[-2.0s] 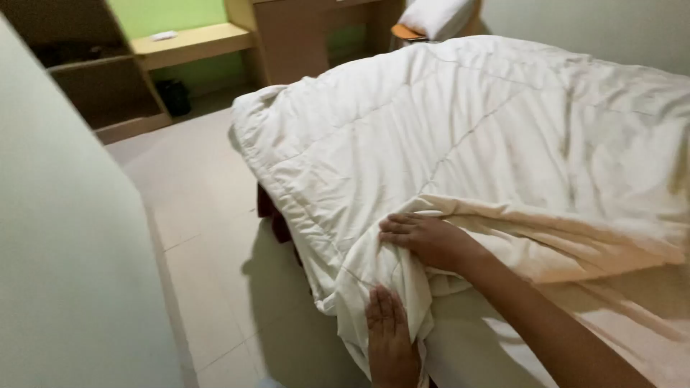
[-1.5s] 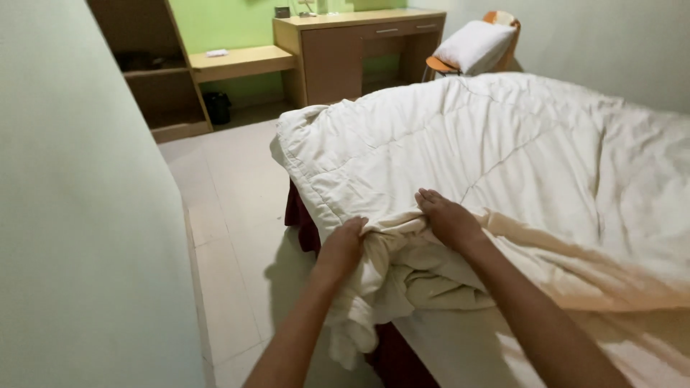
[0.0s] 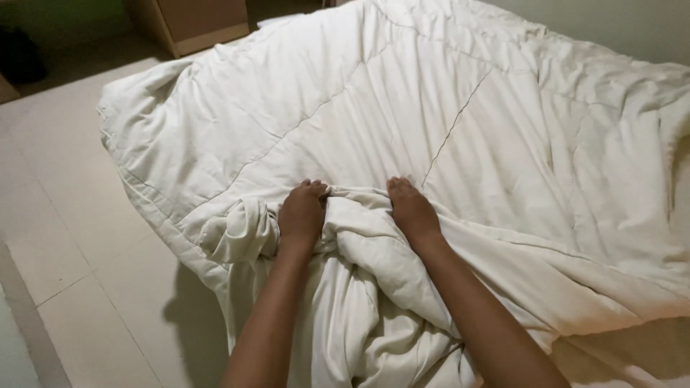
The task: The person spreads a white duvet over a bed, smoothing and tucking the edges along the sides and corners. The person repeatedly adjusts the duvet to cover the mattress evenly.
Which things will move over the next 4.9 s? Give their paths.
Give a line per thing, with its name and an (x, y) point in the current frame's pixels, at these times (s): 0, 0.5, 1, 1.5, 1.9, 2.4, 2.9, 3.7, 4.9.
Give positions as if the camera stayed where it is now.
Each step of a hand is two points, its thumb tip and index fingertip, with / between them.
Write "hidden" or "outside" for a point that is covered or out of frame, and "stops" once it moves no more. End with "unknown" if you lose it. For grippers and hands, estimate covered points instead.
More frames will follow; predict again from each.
white quilted duvet: (410, 167) (411, 156) (412, 140) (416, 152) (422, 153) (402, 178) (400, 184) (383, 183) (380, 206)
left hand: (322, 193)/(324, 187) (367, 210)/(374, 189) (393, 281)/(387, 243) (399, 292)/(400, 276) (522, 321)/(515, 319) (660, 369)/(651, 365) outside (468, 355)/(426, 307) outside
right hand: (398, 198)/(391, 181) (417, 201)/(407, 182) (412, 289)/(415, 260) (451, 288)/(443, 272) (581, 308)/(563, 275) outside/(686, 328) outside (468, 316)/(461, 283) outside

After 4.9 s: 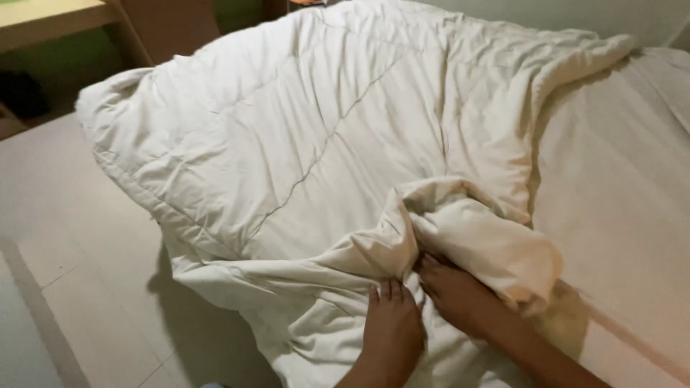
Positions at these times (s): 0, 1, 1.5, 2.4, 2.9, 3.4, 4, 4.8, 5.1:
white quilted duvet: (318, 162) (322, 165) (325, 158) (323, 165) (343, 142) stops
left hand: (414, 310)/(401, 287) (493, 288)/(454, 243) (539, 321)/(526, 283) (552, 335)/(543, 309) (367, 223)/(362, 212) (295, 170)/(282, 141) (409, 95)/(404, 43) (620, 197)/(571, 155) (552, 289)/(511, 249)
right hand: (470, 290)/(456, 265) (527, 237)/(523, 194) (515, 232)/(499, 206) (566, 233)/(552, 219) (441, 178)/(440, 156) (383, 144)/(392, 107) (573, 73)/(581, 14) outside (623, 281)/(616, 246)

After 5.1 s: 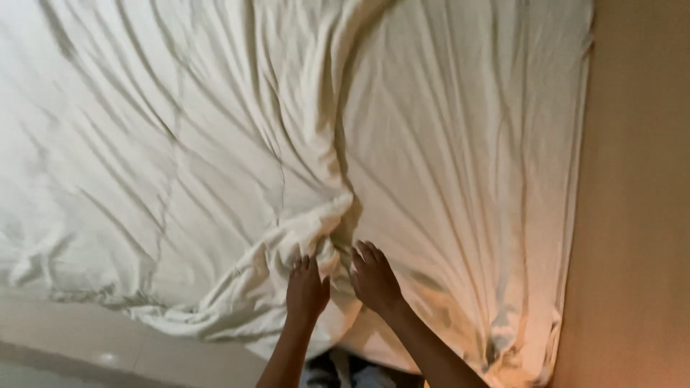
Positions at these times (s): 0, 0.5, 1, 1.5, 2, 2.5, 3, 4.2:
white quilted duvet: (172, 140) (198, 206) (234, 203) (241, 208) (234, 210) (232, 201) (243, 199) (257, 204)
left hand: (328, 277)/(310, 254) (328, 283)/(323, 266) (362, 301)/(355, 284) (373, 320)/(367, 303) (377, 334)/(371, 314) (390, 262)/(372, 239) (383, 266)/(374, 241) (403, 342)/(384, 312)
right hand: (352, 272)/(354, 248) (348, 292)/(342, 271) (369, 310)/(368, 291) (382, 326)/(380, 308) (385, 350)/(383, 326) (368, 291)/(379, 270) (385, 299)/(388, 280) (386, 357)/(395, 333)

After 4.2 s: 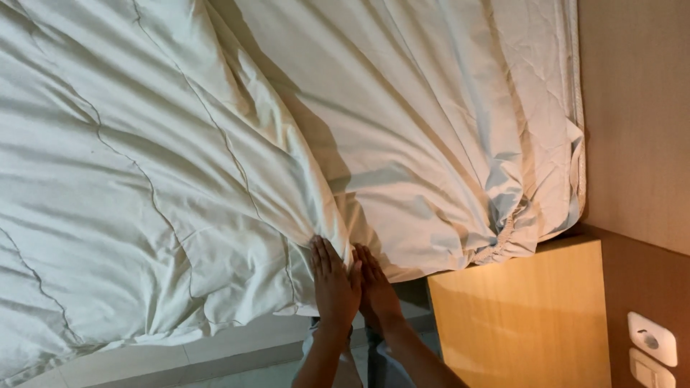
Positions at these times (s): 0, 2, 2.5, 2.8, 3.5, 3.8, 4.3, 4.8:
white quilted duvet: (140, 178) outside stops
left hand: (360, 261)/(323, 239) (225, 276)/(181, 252) outside/(20, 378) outside/(7, 387) outside outside outside outside
right hand: (355, 280)/(355, 250) (271, 243)/(256, 203) (160, 307)/(148, 259) (132, 356)/(119, 306) (138, 340)/(148, 288) (105, 361)/(118, 313) outside/(52, 374) outside

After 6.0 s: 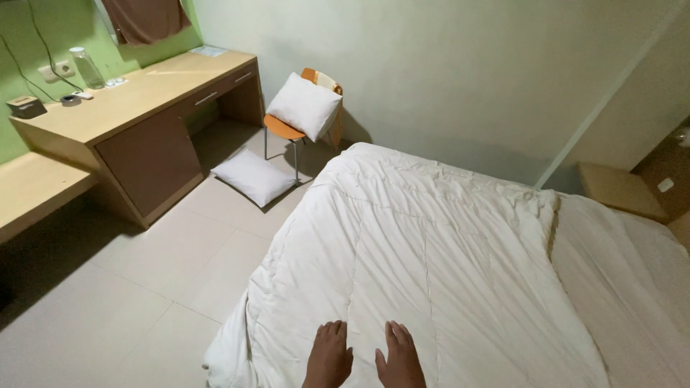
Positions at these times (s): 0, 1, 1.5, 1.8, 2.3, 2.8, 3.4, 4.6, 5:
left hand: (350, 350)/(342, 323) (309, 308)/(310, 284) (309, 302)/(311, 280) (306, 290)/(310, 271) (282, 264)/(290, 249) (279, 268)/(287, 253) (253, 233)/(263, 221) (262, 166)/(268, 157) (277, 159)/(284, 151)
right hand: (378, 350)/(391, 323) (336, 320)/(355, 299) (334, 313)/(353, 296) (327, 302)/(345, 288) (304, 284)/(324, 272) (298, 282)/(317, 271) (274, 253)/(293, 246) (275, 167)/(290, 161) (290, 159)/(304, 154)

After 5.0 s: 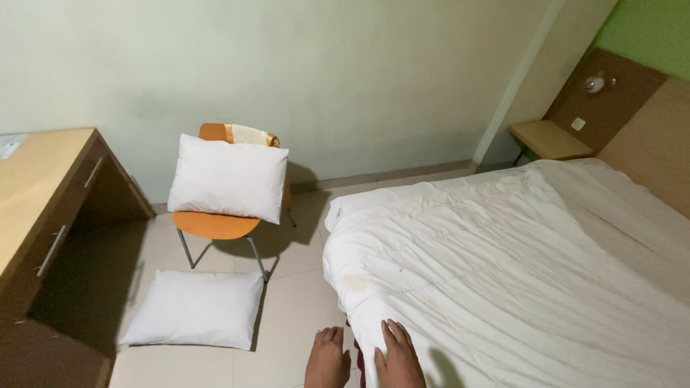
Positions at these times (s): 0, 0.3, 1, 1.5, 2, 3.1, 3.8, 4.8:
white quilted duvet: (512, 291) (512, 291) (512, 291) (512, 291) (512, 291) (512, 291) (512, 291) (436, 218)
left hand: (345, 354)/(338, 328) (341, 317)/(337, 294) (335, 259)/(334, 242) (355, 226)/(354, 213) (361, 207)/(361, 195) (378, 186)/(381, 180) (374, 215)/(376, 208) (368, 215)/(375, 210)
right hand: (377, 349)/(386, 322) (369, 316)/(380, 291) (366, 264)/(378, 245) (379, 233)/(393, 219) (384, 212)/(396, 199) (404, 190)/(417, 185) (388, 212)/(396, 207) (388, 216)/(389, 208)

